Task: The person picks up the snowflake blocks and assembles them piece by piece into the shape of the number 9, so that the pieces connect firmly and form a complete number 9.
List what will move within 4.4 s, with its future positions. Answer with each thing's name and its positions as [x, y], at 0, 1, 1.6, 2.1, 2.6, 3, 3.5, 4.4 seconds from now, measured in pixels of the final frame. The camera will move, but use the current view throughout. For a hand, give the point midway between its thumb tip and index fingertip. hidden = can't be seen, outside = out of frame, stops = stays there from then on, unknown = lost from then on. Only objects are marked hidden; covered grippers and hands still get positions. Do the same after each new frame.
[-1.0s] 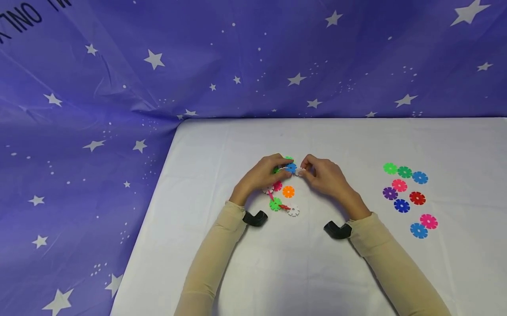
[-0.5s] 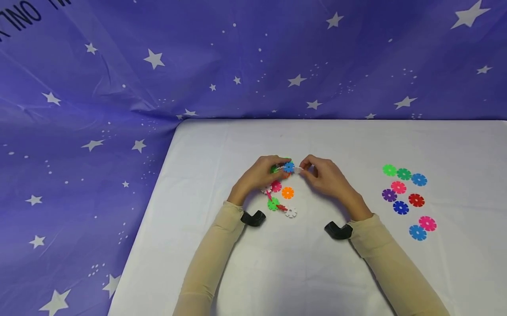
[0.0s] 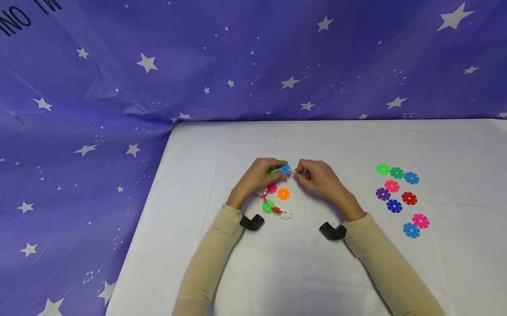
white snowflake block: [294, 171] [281, 166] [284, 166] [285, 168] stops
orange snowflake block: [284, 194] [284, 191] [294, 169] stops
left hand: [287, 170] [276, 167] [280, 167] [281, 169] [280, 169] [282, 171] stops
right hand: [296, 175] [283, 193] [294, 169] [296, 166] [295, 167] stops

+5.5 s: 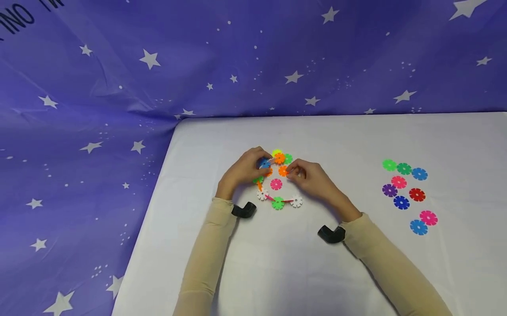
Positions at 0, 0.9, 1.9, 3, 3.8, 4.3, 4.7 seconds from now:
orange snowflake block: [280, 158] [279, 161] [284, 166] stops
pink snowflake block: [276, 184] [283, 177] [292, 169] stops
left hand: [270, 165] [273, 163] [283, 166] [284, 166] stops

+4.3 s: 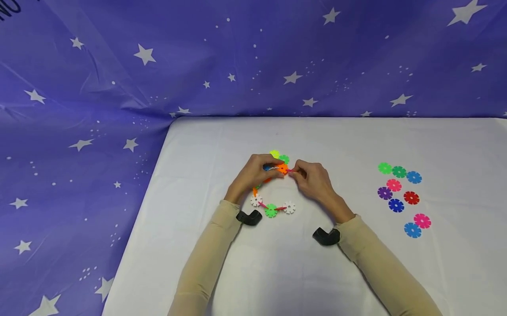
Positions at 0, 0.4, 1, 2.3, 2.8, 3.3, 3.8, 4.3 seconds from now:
orange snowflake block: [283, 169] [284, 168] [269, 163] [266, 161] hidden hidden hidden hidden
pink snowflake block: [291, 171] [292, 171] [277, 163] stops
orange snowflake block: [280, 172] [280, 172] [280, 172] [287, 166] [290, 165] [286, 167] [287, 168] [283, 166]
left hand: [283, 169] [284, 169] [273, 162] stops
right hand: [291, 174] [291, 174] [282, 172] [287, 165] stops

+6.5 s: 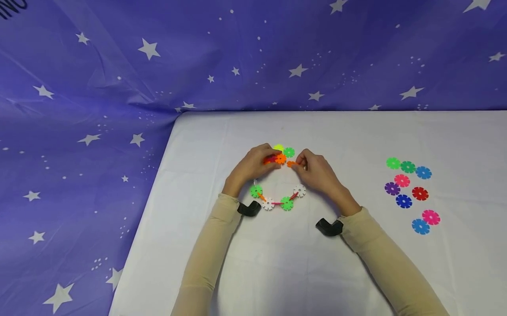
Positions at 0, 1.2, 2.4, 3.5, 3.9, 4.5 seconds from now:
multicolored snowflake block chain: [279, 186] [278, 187] [283, 187] [286, 186] [286, 182] [287, 180]
orange snowflake block: [267, 161] hidden [270, 163] hidden hidden [267, 172]
orange snowflake block: [292, 164] [292, 160] [294, 162] [290, 161] [281, 160] [281, 156]
light green snowflake block: [288, 152] [288, 152] [288, 152] [288, 152] [289, 153] [297, 157]
right hand: [295, 165] [295, 163] [292, 165] [294, 155] [288, 153] [299, 153]

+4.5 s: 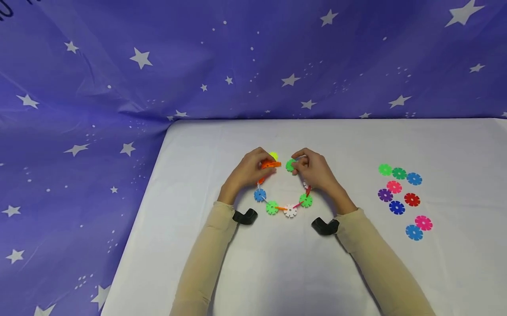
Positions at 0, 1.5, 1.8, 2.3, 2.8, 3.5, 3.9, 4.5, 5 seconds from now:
white snowflake block: [259, 187] [259, 187] [259, 187] [259, 187] [261, 188] [258, 191] [253, 196] [253, 198] [263, 200]
orange snowflake block: [261, 180] hidden hidden hidden hidden [259, 184] [250, 188] [251, 190] [259, 192]
orange snowflake block: [266, 165] [269, 166] [270, 167] hidden hidden hidden [253, 170] [259, 173] hidden
orange snowflake block: [275, 164] [279, 167] [278, 167] [279, 167] [281, 167] [272, 166] [261, 169] [263, 170] [268, 171]
light green snowflake block: [292, 165] [289, 166] [289, 166] [289, 168] [290, 168] [281, 166] [271, 167] [270, 168] [278, 168]
yellow snowflake block: [273, 155] [273, 155] [273, 155] [273, 155] [273, 155] [273, 155] [273, 155] [291, 162] [290, 167]
left hand: [275, 167] [277, 169] [278, 168] [277, 167] [278, 167] [270, 168] [260, 170] [271, 168] [279, 169]
right hand: [293, 160] [290, 164] [289, 164] [287, 167] [287, 168] [281, 163] [273, 153] [291, 163] [291, 165]

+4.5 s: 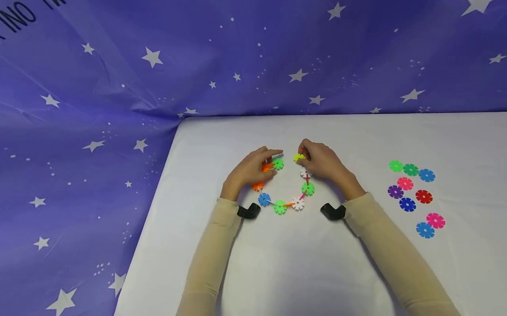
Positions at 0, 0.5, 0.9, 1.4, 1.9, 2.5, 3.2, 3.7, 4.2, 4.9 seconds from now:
multicolored snowflake block chain: [283, 185] [290, 186] [291, 187] [291, 185] [292, 186] [292, 186] [294, 187] stops
white snowflake block: [261, 193] [270, 195] [273, 196] [273, 195] [275, 196] [274, 197] [276, 199] [277, 200] stops
orange snowflake block: [258, 185] [267, 187] [269, 189] [269, 188] [270, 188] [270, 189] [272, 191] [272, 192] [273, 195] [273, 196]
light green snowflake block: [278, 164] [285, 164] [286, 164] [285, 162] [285, 163] [286, 163] [289, 164] [289, 165] [285, 167] [284, 168]
yellow snowflake block: [299, 158] [298, 163] [296, 162] [294, 160] [294, 161] [294, 162] [297, 164] [297, 163] [293, 166] [293, 168]
left hand: [278, 164] [286, 164] [287, 165] [285, 163] [286, 164] [286, 165] [289, 165] stops
right hand: [298, 158] [298, 161] [297, 161] [296, 161] [296, 161] [297, 166] [299, 168] [297, 166] [310, 174] [304, 173]

